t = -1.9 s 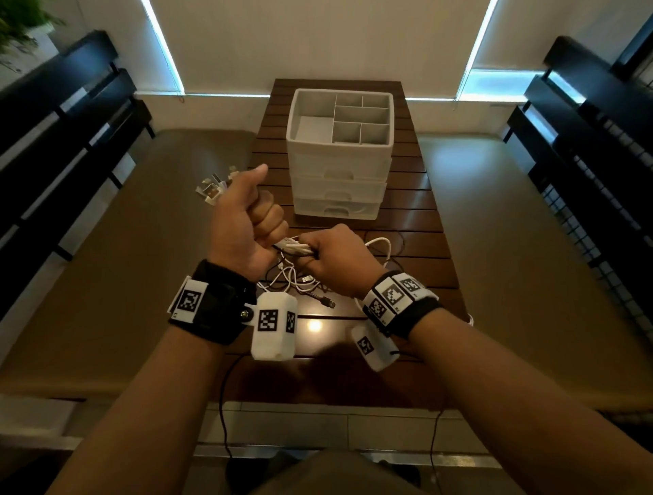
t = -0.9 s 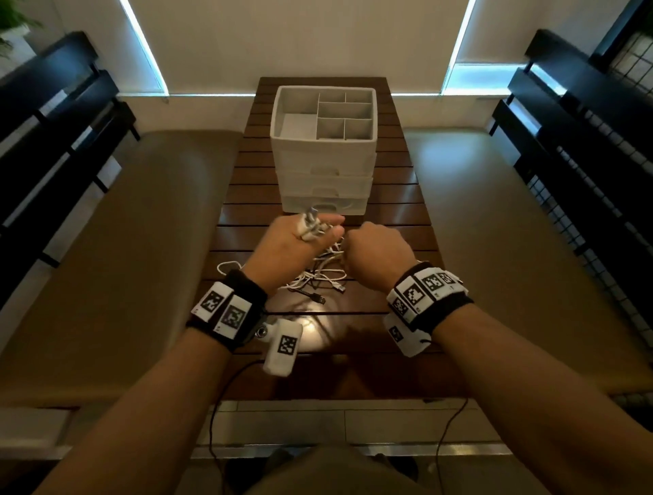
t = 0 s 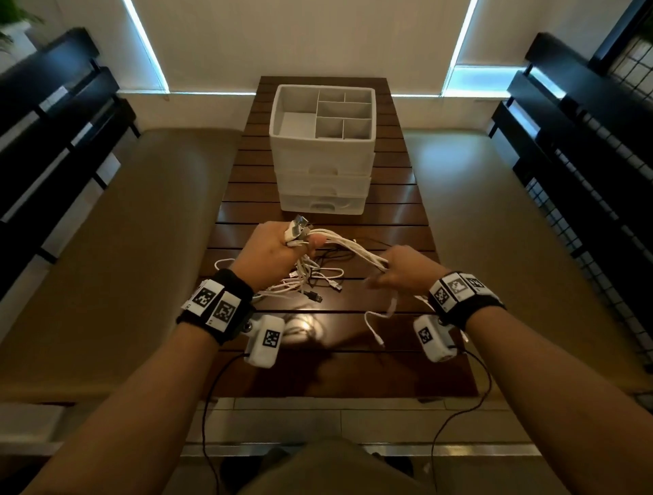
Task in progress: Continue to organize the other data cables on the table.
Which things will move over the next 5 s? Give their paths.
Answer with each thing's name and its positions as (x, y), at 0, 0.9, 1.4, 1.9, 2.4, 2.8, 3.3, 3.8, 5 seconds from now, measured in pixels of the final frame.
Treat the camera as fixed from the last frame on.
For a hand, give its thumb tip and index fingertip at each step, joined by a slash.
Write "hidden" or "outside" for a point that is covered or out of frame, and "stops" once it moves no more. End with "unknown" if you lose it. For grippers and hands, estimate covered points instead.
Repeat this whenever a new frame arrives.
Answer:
bundle of mostly white data cables: (340, 242) (330, 196) (337, 212) (310, 221) (315, 233) (307, 221) (310, 213) (337, 219) (318, 281)
left hand: (321, 236)/(314, 256) (260, 207)/(260, 227) (274, 219)/(273, 241) (261, 212)/(262, 236) (279, 229)/(275, 253) (262, 221)/(262, 242) (262, 221)/(263, 244) (283, 229)/(283, 254) (256, 221)/(234, 243)
right hand: (364, 280)/(385, 282) (410, 199)/(427, 215) (422, 217)/(437, 229) (384, 276)/(383, 270) (389, 274)/(384, 270) (373, 261)/(377, 258) (383, 252)/(380, 252) (430, 240)/(430, 231) (407, 267)/(411, 277)

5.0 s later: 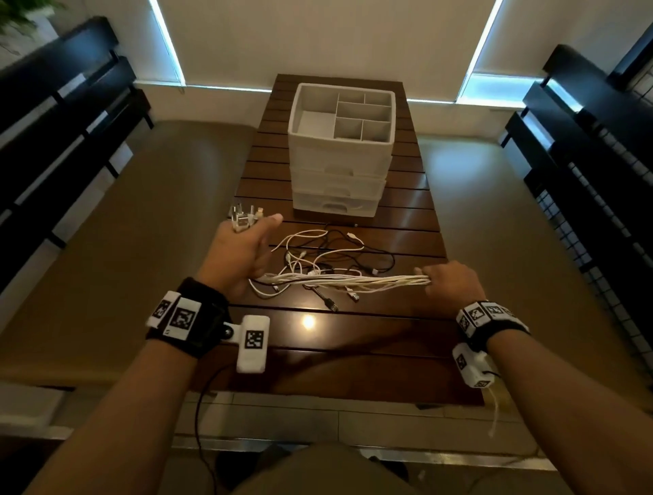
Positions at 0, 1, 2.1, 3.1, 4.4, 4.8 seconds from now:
bundle of mostly white data cables: (332, 281) (274, 300) (305, 282) (315, 282) (316, 284) (332, 290)
white data cable: (308, 243) (279, 246) (288, 168) (305, 223) (282, 192) (297, 184)
left hand: (275, 218)/(253, 238) (225, 236)/(212, 267) (282, 202)/(296, 213) (317, 197)/(312, 212) (274, 210)/(256, 234) (280, 211)/(260, 230)
right hand: (419, 272)/(422, 282) (309, 278)/(324, 275) (336, 150)/(333, 156) (324, 228)/(320, 230) (346, 174)/(339, 174) (358, 158)/(358, 158)

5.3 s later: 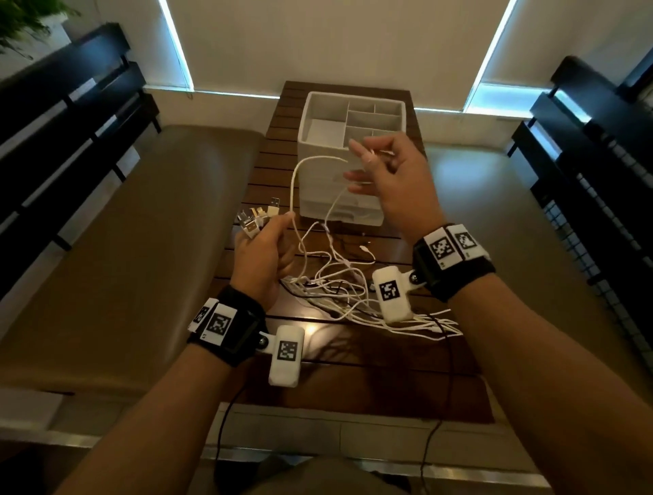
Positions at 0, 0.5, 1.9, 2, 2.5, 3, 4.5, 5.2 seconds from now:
bundle of mostly white data cables: (339, 304) (337, 304) (340, 301) (340, 303) (328, 298) (275, 268) (270, 257) (315, 271)
white data cable: (311, 173) (326, 220) (341, 223) (337, 218) (339, 255) hidden hidden hidden
left hand: (291, 220)/(276, 239) (300, 208)/(297, 230) (290, 212)/(290, 220) (284, 212)/(287, 221) (208, 199)/(223, 238) (249, 181)/(240, 233) (217, 170)/(218, 224) (223, 185)/(204, 226)
right hand: (367, 147)/(368, 143) (344, 217)/(353, 216) (377, 164)/(364, 153) (393, 164)/(381, 155) (460, 257)/(459, 266) (275, 270)/(288, 265) (257, 266)/(271, 264) (397, 305)/(407, 314)

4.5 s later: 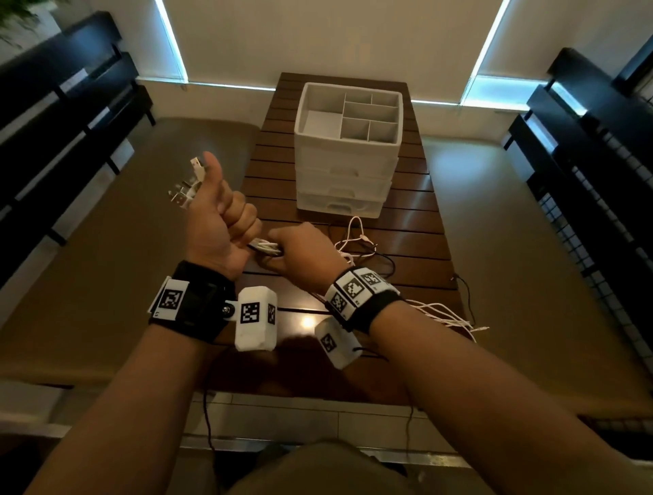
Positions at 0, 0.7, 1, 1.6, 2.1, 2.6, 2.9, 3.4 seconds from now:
bundle of mostly white data cables: (267, 247) (313, 262) (298, 268) (286, 280) (288, 283) (311, 283) (311, 278) (324, 272)
white USB cable: (354, 241) (354, 241) (354, 241) (354, 241) (337, 246) (346, 221) (311, 207) (298, 236)
left hand: (214, 159)/(215, 214) (220, 175)/(201, 216) (200, 187)/(177, 225) (199, 195)/(182, 231) (199, 194)/(190, 233) (217, 191)/(206, 226) (226, 183)/(213, 219) (300, 172)/(296, 187)
right hand: (254, 257)/(268, 254) (394, 296)/(404, 305) (362, 300)/(372, 290) (345, 301)/(337, 307) (346, 309)/(327, 306) (358, 161)/(360, 155) (320, 153)/(329, 151) (300, 195)/(301, 196)

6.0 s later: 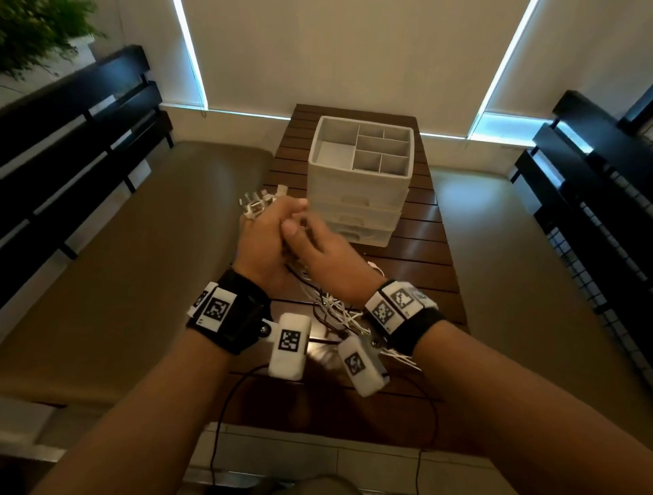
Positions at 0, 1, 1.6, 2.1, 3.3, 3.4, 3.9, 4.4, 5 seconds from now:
bundle of mostly white data cables: (324, 303) (301, 251) (334, 264) (315, 273) (324, 310) (324, 315) (316, 321) (322, 321) (329, 342)
black data cable: (367, 300) (367, 300) (367, 300) (367, 300) (367, 300) (367, 300) (365, 284) (353, 277) (340, 231)
left hand: (294, 202)/(293, 217) (221, 173)/(186, 203) (344, 241)/(347, 243) (257, 192)/(243, 210) (250, 222)/(226, 249) (242, 224)/(217, 255) (248, 234)/(218, 263) (251, 230)/(227, 258) (294, 231)/(281, 259)
right hand: (282, 227)/(282, 226) (373, 271)/(382, 283) (350, 271)/(355, 277) (387, 298)/(395, 305) (381, 323)/(386, 333) (396, 288)/(399, 305) (360, 305)/(358, 314) (399, 282)/(392, 271) (387, 223)/(383, 214)

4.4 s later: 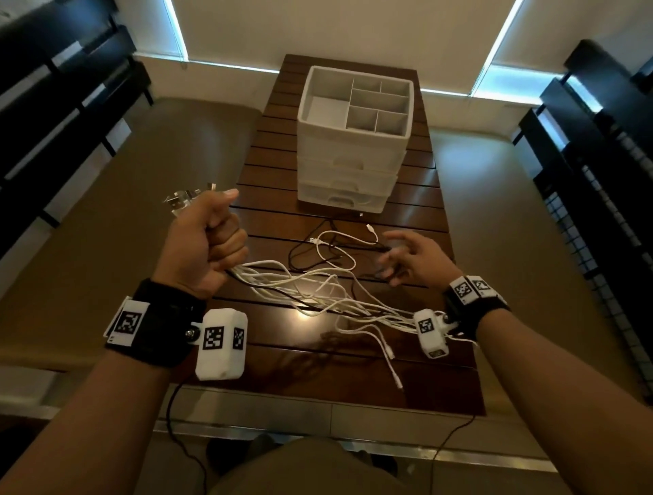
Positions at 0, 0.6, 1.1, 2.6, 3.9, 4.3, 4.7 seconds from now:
bundle of mostly white data cables: (311, 292) (319, 313) (334, 314) (329, 291) (309, 251) (306, 237) (303, 248)
black data cable: (342, 248) (323, 195) (309, 194) (293, 228) (327, 273) (321, 262) (309, 274)
left hand: (233, 196)/(207, 227) (281, 197)/(267, 227) (294, 192)/(316, 211) (319, 222)/(323, 231) (260, 202)/(228, 223) (227, 184)/(191, 207) (219, 186)/(182, 211)
right hand: (393, 250)/(386, 238) (382, 188)/(378, 178) (359, 199)/(357, 189) (287, 164)/(273, 155) (358, 243)/(358, 246) (386, 223)/(387, 232) (391, 253)/(397, 261)

